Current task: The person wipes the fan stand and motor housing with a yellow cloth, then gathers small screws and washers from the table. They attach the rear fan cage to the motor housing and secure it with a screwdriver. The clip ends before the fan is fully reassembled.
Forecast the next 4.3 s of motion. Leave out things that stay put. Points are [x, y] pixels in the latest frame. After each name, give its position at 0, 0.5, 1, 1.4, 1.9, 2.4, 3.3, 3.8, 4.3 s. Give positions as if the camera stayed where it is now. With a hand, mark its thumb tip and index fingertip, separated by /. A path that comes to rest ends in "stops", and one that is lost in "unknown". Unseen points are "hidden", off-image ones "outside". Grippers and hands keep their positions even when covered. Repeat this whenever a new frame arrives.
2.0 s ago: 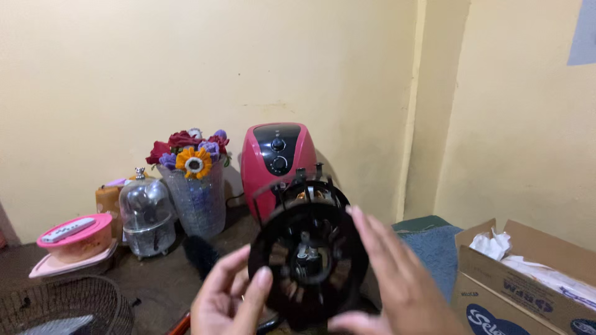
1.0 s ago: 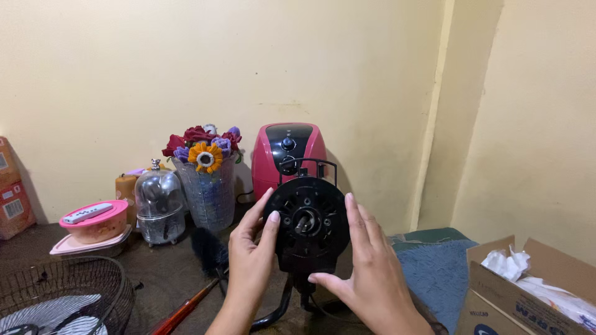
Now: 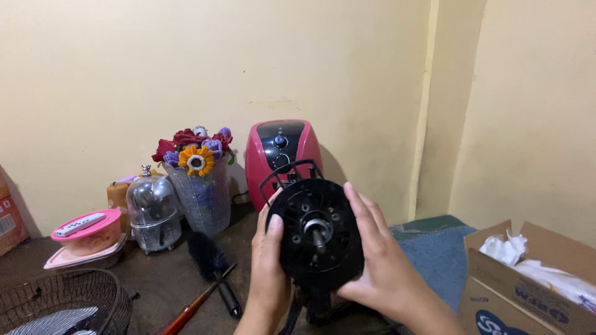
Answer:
black fan stand with motor: [315, 298] [316, 288] stops
left hand: [274, 214]/[286, 190] [293, 195]/[303, 176] [287, 205]/[291, 184] [283, 203]/[294, 184] [291, 198]/[300, 181] [295, 205]/[292, 185] [237, 226]/[273, 198] [277, 228]/[263, 199] [282, 243]/[266, 219]
right hand: [333, 283]/[349, 183] [336, 249]/[353, 189] [344, 232]/[346, 194] [346, 232]/[347, 194] [343, 228]/[351, 193] [342, 229]/[351, 187] [329, 258]/[332, 217] [333, 246]/[346, 201] [339, 225]/[357, 186]

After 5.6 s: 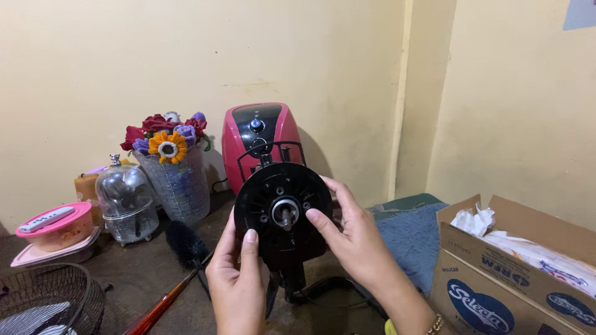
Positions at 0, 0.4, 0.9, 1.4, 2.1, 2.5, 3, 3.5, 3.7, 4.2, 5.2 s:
left hand: [255, 232]/[240, 205] [262, 241]/[236, 203] [264, 252]/[244, 224] [264, 258]/[240, 229] [265, 246]/[245, 193] [251, 231]/[245, 185] [253, 227]/[255, 182] [245, 227]/[245, 175] [253, 226]/[248, 175] [248, 225]/[249, 177] [250, 209]/[245, 172]
right hand: [310, 211]/[316, 179] [303, 227]/[318, 183] [306, 228]/[318, 181] [306, 227]/[325, 182] [319, 243]/[315, 196] [321, 228]/[316, 193] [323, 222]/[319, 185] [322, 223]/[306, 185] [328, 208]/[301, 193] [330, 209]/[303, 193] [324, 203]/[313, 186]

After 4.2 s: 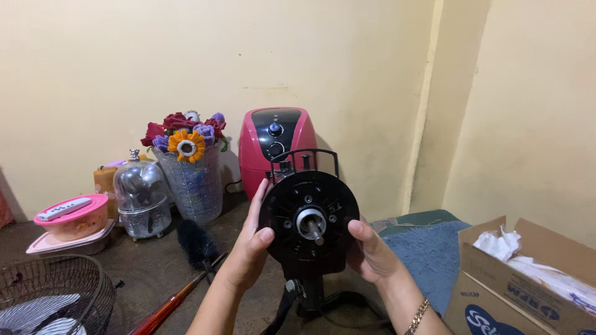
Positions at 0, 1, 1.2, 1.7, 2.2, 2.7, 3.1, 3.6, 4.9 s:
round black motor cover plate: [309, 221] [303, 224] [304, 223] [310, 228] [309, 230] [301, 231] [296, 230] [300, 238] [302, 218]
yellow cleaning cloth: hidden hidden hidden outside [373, 327] [317, 188] [315, 191] [293, 168] [352, 205]
left hand: [266, 233]/[267, 181] [269, 216]/[264, 175] [269, 221]/[260, 176] [274, 222]/[273, 176] [263, 207]/[277, 173] [277, 202]/[275, 172] [273, 205]/[278, 173] [275, 205]/[278, 183] [273, 203]/[273, 168]
right hand: [353, 222]/[322, 202] [347, 216]/[334, 196] [346, 213]/[333, 193] outside [407, 273]/[396, 263] [292, 173]/[292, 161] [300, 184]/[300, 164] [253, 188]/[246, 162] [316, 171]/[321, 163]

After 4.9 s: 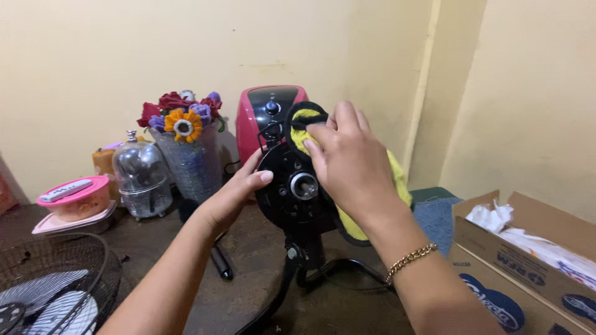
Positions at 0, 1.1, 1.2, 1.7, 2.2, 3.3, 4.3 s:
yellow cleaning cloth: [346, 177] [335, 217] [325, 239] outside outside stops
orange-handled screwdriver: [100, 324] [100, 324] [100, 324] [100, 324] [100, 324] [100, 324] [129, 292]
left hand: [271, 178]/[270, 147] [277, 182]/[271, 150] [276, 181]/[272, 150] [276, 180]/[271, 152] [226, 254]/[220, 223] outside/[226, 328] outside
right hand: [311, 144]/[315, 137] [336, 208]/[339, 193] [332, 220]/[342, 216] outside [279, 334]/[278, 323] outside/[248, 330] [202, 280]/[193, 261]

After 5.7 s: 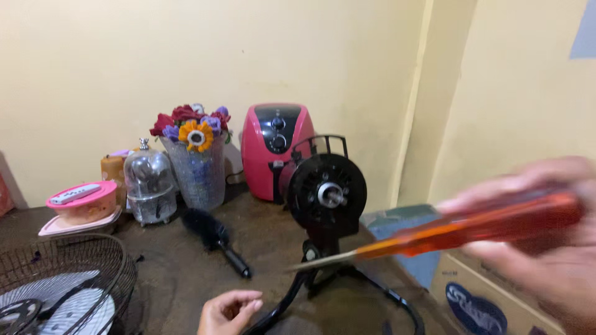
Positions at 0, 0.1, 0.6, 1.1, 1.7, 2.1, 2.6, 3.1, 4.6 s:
orange-handled screwdriver: [447, 233] [463, 212] [469, 214] [467, 201] [457, 220] [458, 215] [460, 209] [502, 194] [474, 192]
small silver screw: hidden hidden [267, 220] [288, 236] [281, 230] [293, 207] [290, 201] [347, 181] [325, 176]
left hand: [257, 302]/[258, 294] [257, 300]/[258, 289] [258, 226]/[264, 215] [279, 238]/[288, 233] [273, 231]/[280, 227] [282, 210]/[292, 206] [282, 205]/[292, 196] [250, 171]/[260, 161] [319, 145]/[325, 151]
right hand: [463, 229]/[503, 179] [507, 221]/[545, 172] [548, 200]/[566, 156] [549, 189]/[524, 171] [509, 241]/[507, 203] [522, 235]/[528, 198] [523, 233]/[529, 197] [554, 226]/[567, 195] [532, 221]/[548, 183]

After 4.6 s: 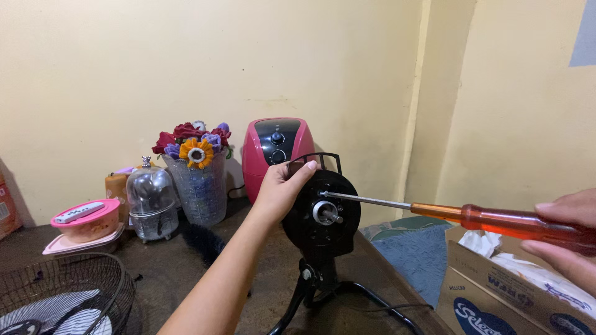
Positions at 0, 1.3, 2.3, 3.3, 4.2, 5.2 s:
orange-handled screwdriver: [466, 216] [419, 193] [409, 198] [411, 198] [415, 186] [402, 187]
right hand: [531, 244]/[546, 205] [526, 210]/[467, 160] [482, 227]/[455, 185] [476, 237]/[458, 182] [454, 213]/[420, 161] [471, 205]/[449, 165]

